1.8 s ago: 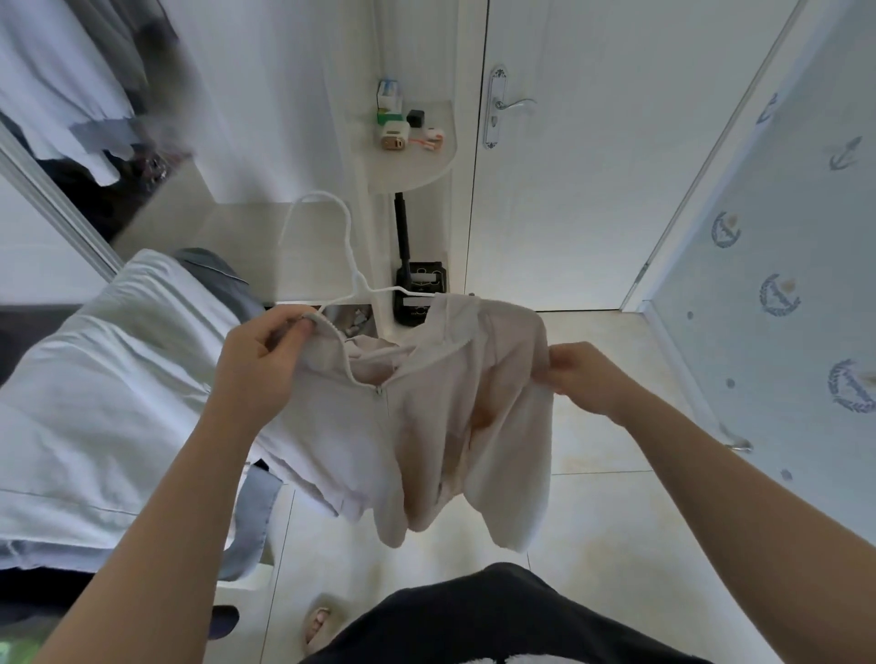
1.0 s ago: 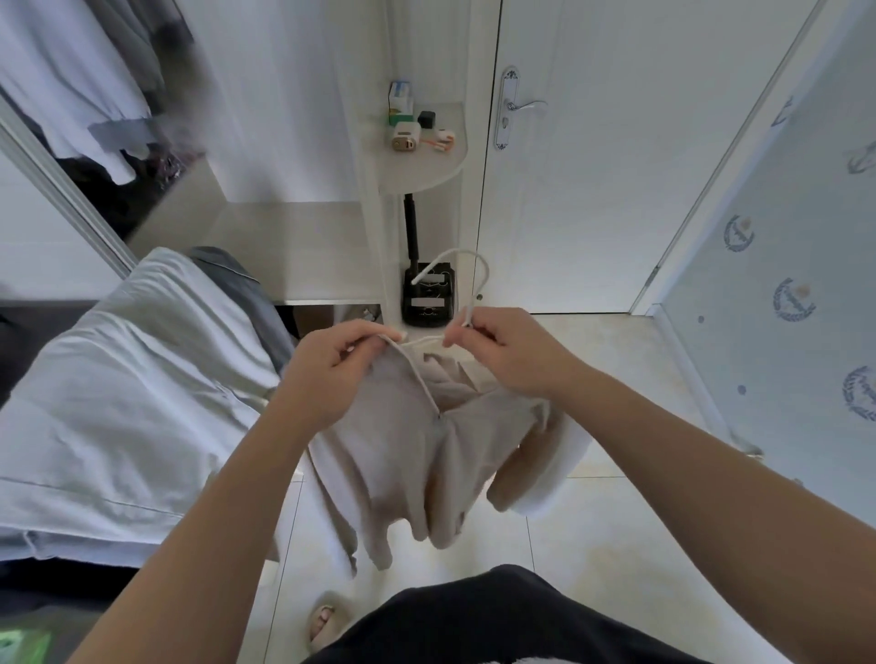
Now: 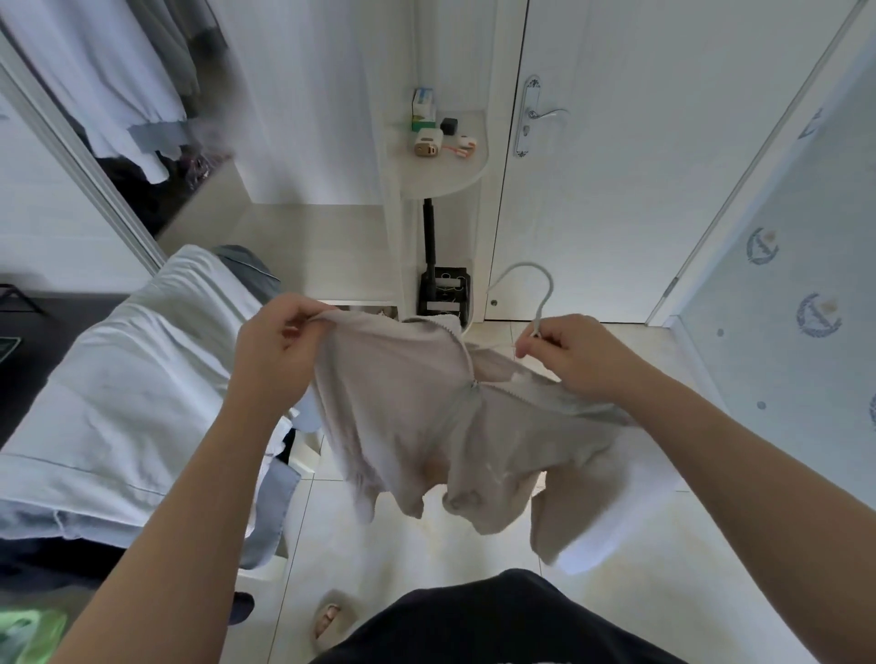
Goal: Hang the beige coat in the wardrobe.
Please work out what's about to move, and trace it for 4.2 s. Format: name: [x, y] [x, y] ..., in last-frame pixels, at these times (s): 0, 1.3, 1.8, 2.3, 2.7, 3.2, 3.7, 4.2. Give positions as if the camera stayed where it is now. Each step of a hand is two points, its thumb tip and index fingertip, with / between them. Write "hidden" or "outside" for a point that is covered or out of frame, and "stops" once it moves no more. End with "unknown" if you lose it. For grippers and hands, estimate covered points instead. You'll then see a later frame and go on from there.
beige hooded coat: [465, 424] [460, 436] [449, 453] [461, 467] [476, 456] [434, 425] [418, 401] [389, 319]
white clothes hanger: [534, 329] [555, 327] [568, 317] [532, 333] [511, 323] [392, 251] [380, 226] [364, 156]
left hand: [317, 320]/[332, 316] [280, 313]/[287, 319] [316, 337]/[338, 356] [370, 345]/[380, 356] [407, 358]/[411, 338] [311, 289]/[323, 284] [304, 267]/[314, 248] [292, 190]/[310, 184]
right hand: [521, 341]/[521, 362] [534, 334]/[526, 359] [544, 319]/[533, 345] [511, 342]/[503, 364] [492, 331]/[492, 349] [567, 365]/[570, 369] [531, 300]/[541, 246] [492, 160]/[482, 181]

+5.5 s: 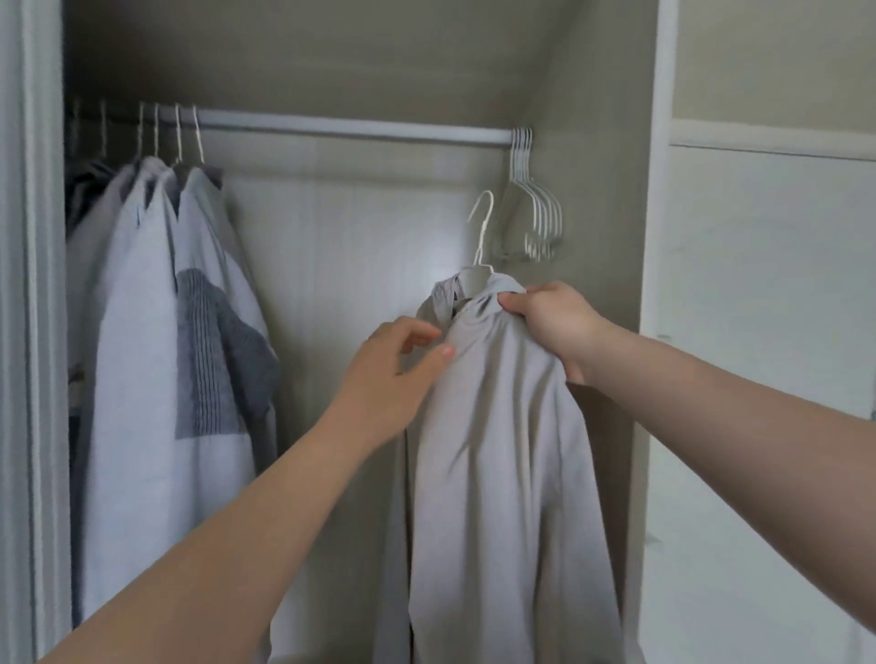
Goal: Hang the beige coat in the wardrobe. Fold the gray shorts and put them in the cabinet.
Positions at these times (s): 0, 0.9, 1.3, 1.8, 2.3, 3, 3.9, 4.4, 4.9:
beige hooded coat: [500, 479] [378, 303] [335, 329] [293, 335] [260, 339] [259, 373] hidden hidden hidden
white clothes hanger: [478, 257] [378, 155] [352, 177] [294, 172] [237, 176] [214, 178] hidden hidden hidden
left hand: [446, 347]/[442, 338] [371, 256]/[355, 262] [297, 281]/[293, 279] [222, 280]/[222, 281] [215, 297]/[206, 292] [26, 483]/[1, 407] unknown
right hand: [500, 299]/[498, 314] [397, 170]/[398, 171] [345, 205]/[348, 213] [296, 208]/[298, 221] [228, 223]/[230, 228] [110, 417]/[116, 343] unknown

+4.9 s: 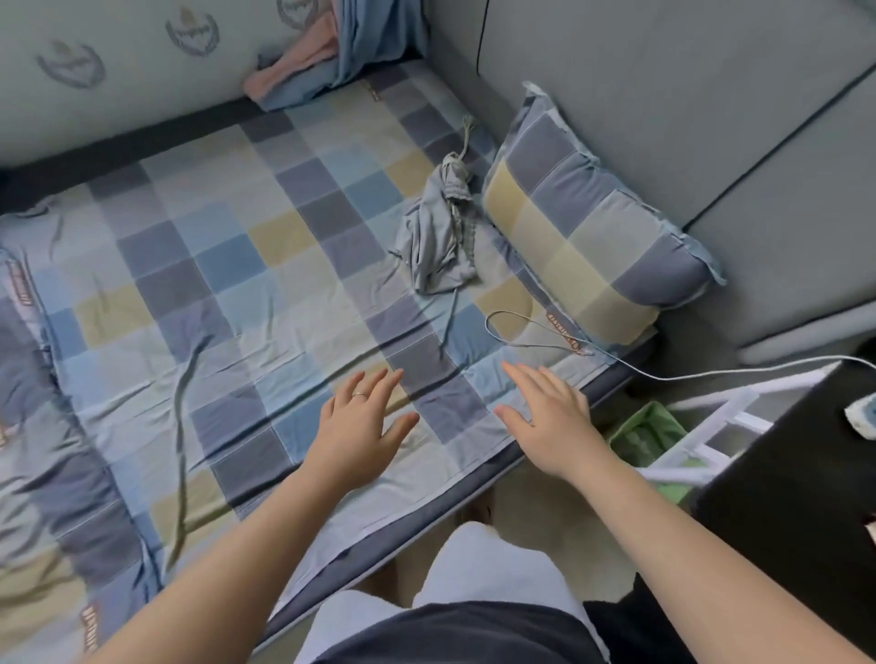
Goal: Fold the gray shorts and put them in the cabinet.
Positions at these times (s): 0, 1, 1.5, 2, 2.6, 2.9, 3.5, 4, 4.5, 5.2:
gray drawstring shorts: [438, 233] [438, 233] [451, 240] [435, 263] [257, 429] [200, 506] [166, 598] [237, 520] [240, 511] [182, 516]
left hand: [413, 408]/[399, 366] [454, 286]/[448, 278] [436, 296]/[438, 297] [405, 300]/[399, 284] [264, 465]/[269, 467] [127, 490]/[140, 486] [76, 522]/[97, 497] [16, 598]/[34, 565] outside/[31, 574] outside
right hand: [499, 400]/[505, 358] [467, 279]/[461, 262] [461, 280]/[468, 287] [424, 271]/[432, 285] [291, 333]/[276, 341] [329, 355]/[319, 358] [225, 462]/[211, 479] [390, 381]/[373, 385] [402, 375]/[391, 368] [330, 373]/[307, 356]

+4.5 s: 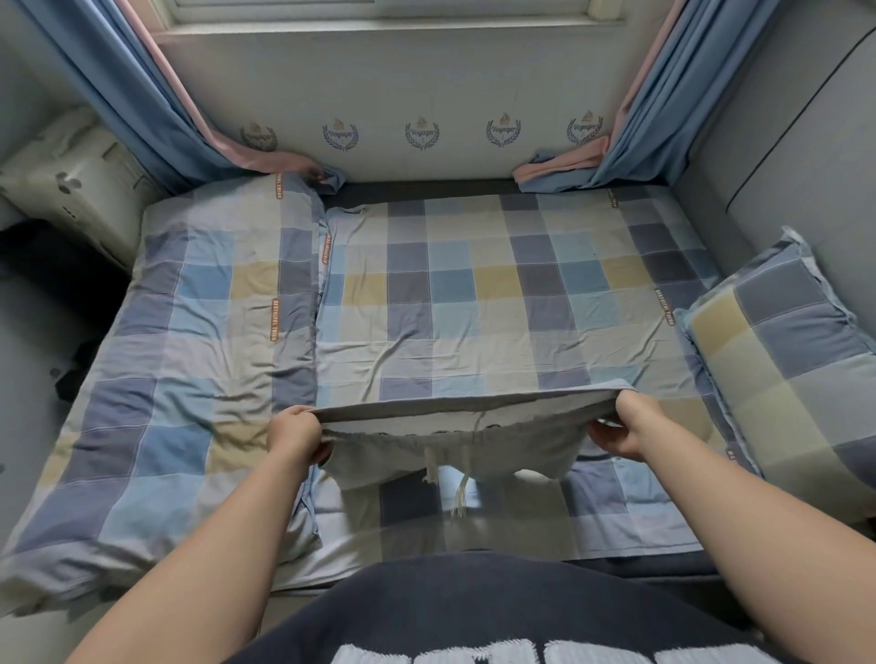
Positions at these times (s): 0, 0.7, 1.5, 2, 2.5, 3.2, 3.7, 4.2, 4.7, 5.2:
gray drawstring shorts: [458, 441] [445, 415] [451, 281] [471, 207] [473, 180] [466, 288] [503, 215] [499, 424] [488, 475] [480, 475]
left hand: [303, 427]/[323, 410] [319, 380]/[317, 346] [273, 150]/[281, 175] outside outside [405, 179]/[407, 152] [437, 165]/[444, 141] [443, 454]/[455, 442] [442, 559]/[448, 545] [443, 439]/[434, 429]
right hand: [614, 408]/[604, 399] [581, 370]/[572, 351] [630, 127]/[634, 154] outside outside [540, 162]/[531, 165] [572, 153]/[569, 137] [551, 464]/[540, 453] [528, 545]/[539, 545] [504, 426]/[513, 424]

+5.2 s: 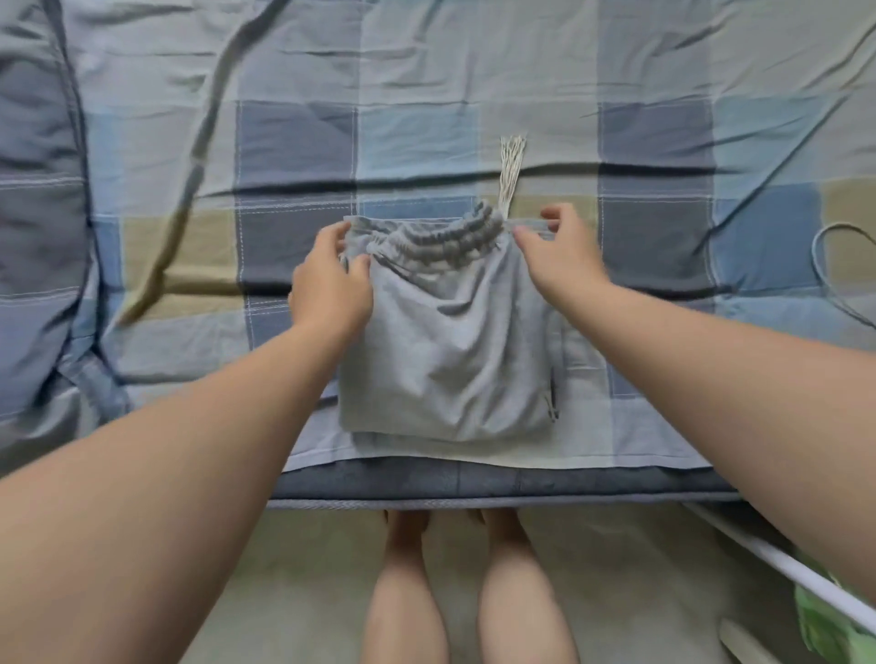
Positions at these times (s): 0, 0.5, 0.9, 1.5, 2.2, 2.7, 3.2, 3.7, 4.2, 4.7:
gray drawstring shorts: [449, 329] [445, 334] [481, 477] hidden hidden hidden hidden hidden outside outside
left hand: [368, 251]/[350, 226] [415, 314]/[377, 309] [423, 439]/[394, 426] unknown
right hand: [514, 225]/[533, 220] [476, 311]/[491, 307] [536, 430]/[534, 411] unknown

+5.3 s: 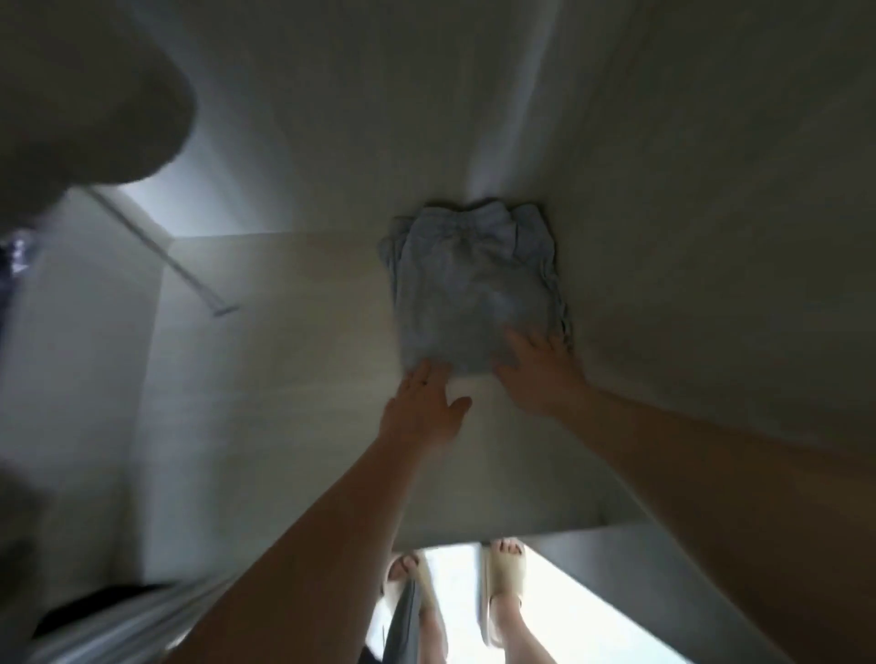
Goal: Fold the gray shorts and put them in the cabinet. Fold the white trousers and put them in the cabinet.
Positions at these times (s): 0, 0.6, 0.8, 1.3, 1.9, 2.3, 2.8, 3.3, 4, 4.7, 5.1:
left hand: [466, 397]/[444, 360] [448, 652]/[380, 552] outside unknown
right hand: [495, 361]/[505, 323] outside/[521, 552] outside outside unknown

